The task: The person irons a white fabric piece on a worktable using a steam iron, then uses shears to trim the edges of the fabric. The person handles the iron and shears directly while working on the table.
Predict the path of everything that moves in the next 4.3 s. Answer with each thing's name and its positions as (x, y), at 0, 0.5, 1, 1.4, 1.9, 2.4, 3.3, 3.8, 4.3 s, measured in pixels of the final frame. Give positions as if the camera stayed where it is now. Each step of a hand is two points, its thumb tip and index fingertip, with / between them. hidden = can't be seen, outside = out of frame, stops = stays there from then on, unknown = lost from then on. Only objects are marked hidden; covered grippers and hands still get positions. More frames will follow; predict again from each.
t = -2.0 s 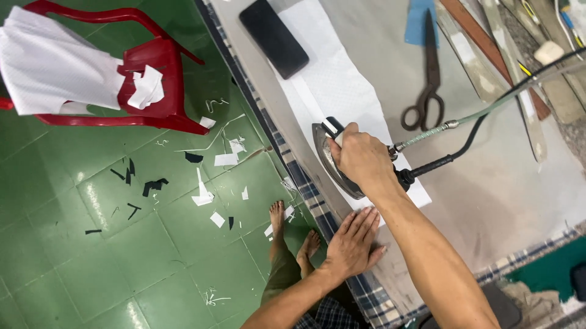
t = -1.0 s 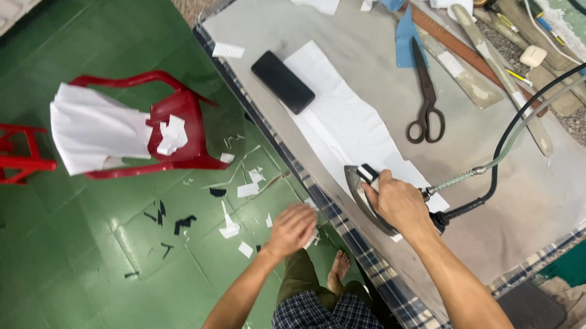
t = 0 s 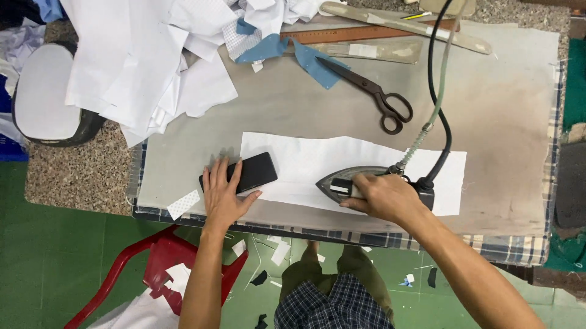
steam iron: (371, 189) (368, 193) (365, 192) (396, 198) (430, 199) (423, 197) (452, 192) (460, 193) (462, 196)
black rectangular block: (240, 175) (239, 177) (238, 177) (285, 193) (312, 197) (261, 192) (280, 110) (274, 91) (270, 102)
left hand: (260, 193)/(242, 163) (261, 191)/(242, 162) (256, 191)/(243, 161) (291, 208)/(295, 173) (314, 216)/(320, 179) (268, 207)/(267, 170) (299, 123)/(289, 96) (363, 115)/(367, 89) (279, 119)/(273, 94)
right hand: (346, 208)/(359, 189) (343, 207)/(355, 192) (348, 205)/(344, 183) (374, 210)/(383, 194) (412, 212)/(416, 190) (486, 211)/(453, 199) (442, 185)/(461, 177) (464, 174)/(480, 176) (464, 172)/(481, 177)

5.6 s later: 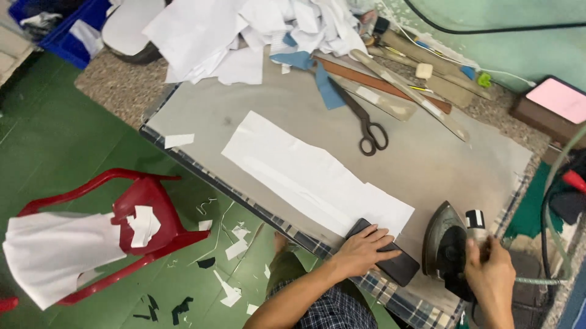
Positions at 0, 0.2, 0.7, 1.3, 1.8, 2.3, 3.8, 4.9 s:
steam iron: (456, 251) (459, 248) (423, 233) (325, 183) (381, 236) (380, 236) (298, 187) (268, 167)
black rectangular block: (383, 252) (353, 225) (248, 148) (260, 124) (259, 124) (261, 125) (366, 241) (335, 215)
left hand: (376, 268)/(399, 251) (339, 234)/(370, 220) (261, 160)/(255, 138) (271, 141)/(269, 114) (272, 140)/(269, 113) (269, 139)/(268, 115) (387, 267)/(392, 236) (348, 222)/(357, 212)
right hand: (469, 244)/(489, 239) (450, 282)/(487, 261) (422, 213)/(433, 213) (322, 160)/(333, 173) (392, 214)/(405, 233) (389, 218)/(403, 233) (282, 181)/(300, 174) (249, 160)/(266, 152)

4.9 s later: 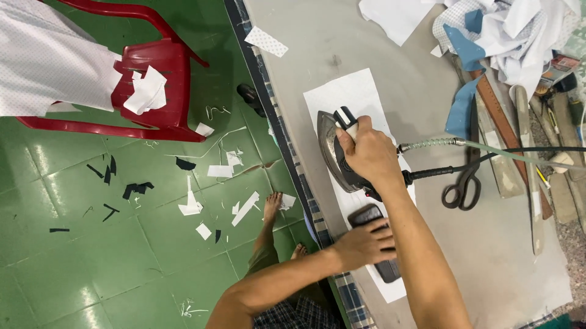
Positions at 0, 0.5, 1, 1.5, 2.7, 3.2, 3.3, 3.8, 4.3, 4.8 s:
steam iron: (353, 154) (338, 127) (328, 106) (328, 104) (332, 99) (408, 176) (397, 189) (417, 276) outside outside
black rectangular block: (376, 243) (365, 217) (365, 210) (365, 210) (357, 219) (319, 103) (319, 93) (363, 167) (405, 294) outside
left hand: (381, 256)/(400, 257) (361, 232)/(385, 230) (369, 228)/(388, 221) (370, 227)/(387, 222) (374, 239)/(374, 236) (306, 126)/(342, 110) (306, 117)/(342, 101) (343, 179)/(379, 177) (381, 302)/(417, 300) outside
right hand: (340, 132)/(360, 134) (322, 108)/(346, 112) (312, 85)/(337, 89) (312, 85)/(334, 86) (314, 84)/(338, 82) (396, 165)/(420, 163) (389, 174)/(409, 173) (414, 252)/(420, 267) outside outside

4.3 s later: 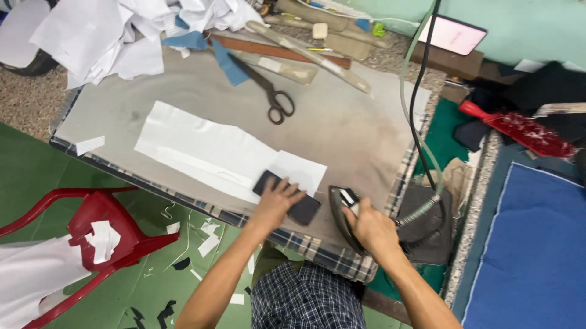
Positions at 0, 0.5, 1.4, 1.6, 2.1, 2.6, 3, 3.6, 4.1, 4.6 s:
steam iron: (359, 222) (428, 229) (436, 215) stops
black rectangular block: (287, 197) (381, 181) (361, 121) stops
large dark shears: (266, 87) (266, 87) (266, 87) (266, 87) (291, 110) (349, 194) (353, 220) (328, 239) (304, 228) (291, 220)
left hand: (284, 218)/(305, 193) (388, 197)/(397, 175) (254, 174)/(239, 158) (208, 172)/(188, 160) (197, 156)/(184, 143) (336, 252)/(333, 227) (324, 237)/(308, 211) (277, 227)/(278, 223) (267, 208)/(270, 208) (268, 208)/(270, 208)
right hand: (343, 209)/(361, 214) (436, 215)/(454, 221) (306, 151)/(303, 140) (291, 123)/(288, 99) (298, 134)/(309, 115) (371, 222)/(363, 214) (379, 251)/(370, 244) (350, 255)/(350, 255) (321, 244)/(322, 248) (308, 239)/(313, 238)

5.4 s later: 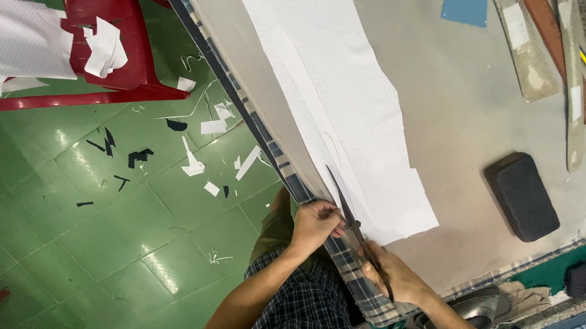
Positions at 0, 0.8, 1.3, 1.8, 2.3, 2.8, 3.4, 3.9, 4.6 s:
large dark shears: (355, 227) (343, 194) (329, 171) (326, 162) (307, 133) (295, 116) (295, 120) (440, 263) (403, 259)
thin white fabric strip: (333, 206) (328, 181) (324, 174) (325, 173) (321, 165) (321, 167) (319, 187) (117, 95) hidden
left hand: (341, 214)/(343, 214) (340, 215)/(339, 222) (341, 216)/(340, 219) (339, 217)/(340, 220) (339, 217)/(340, 221) (340, 216)/(339, 222) (312, 199)/(316, 198) (204, 231)/(174, 216) (304, 192)/(305, 152)
right hand: (365, 266)/(355, 261) (352, 231)/(347, 232) (343, 206)/(337, 209) (341, 194)/(339, 201) (324, 164)/(330, 180) (313, 143)/(313, 160) (310, 142)/(315, 163) (439, 282)/(400, 260) (394, 271)/(367, 256)

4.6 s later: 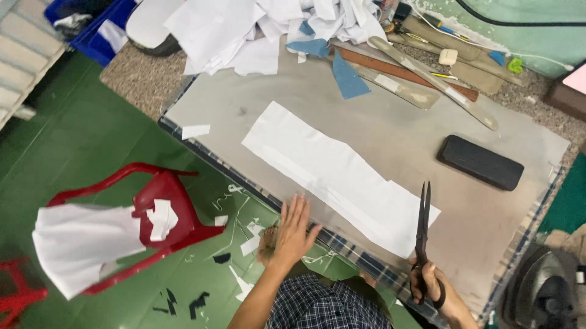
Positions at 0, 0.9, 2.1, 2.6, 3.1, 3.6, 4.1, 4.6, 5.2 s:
large dark shears: (422, 242) (288, 245) (339, 285) (320, 268) (317, 263) (258, 219) (247, 213) (235, 200) (318, 295)
left hand: (321, 225)/(308, 198) (254, 160)/(250, 140) (254, 158)/(253, 140) (254, 160)/(252, 139) (254, 159)/(252, 139) (255, 162)/(257, 144) (249, 158)/(253, 144) stops
right hand: (427, 259)/(406, 265) (269, 262)/(264, 261) (326, 302)/(310, 299) (301, 284)/(293, 281) (297, 276)/(290, 275) (240, 237)/(238, 238) (229, 226)/(228, 230) (216, 213)/(220, 213) (299, 311)/(290, 301)

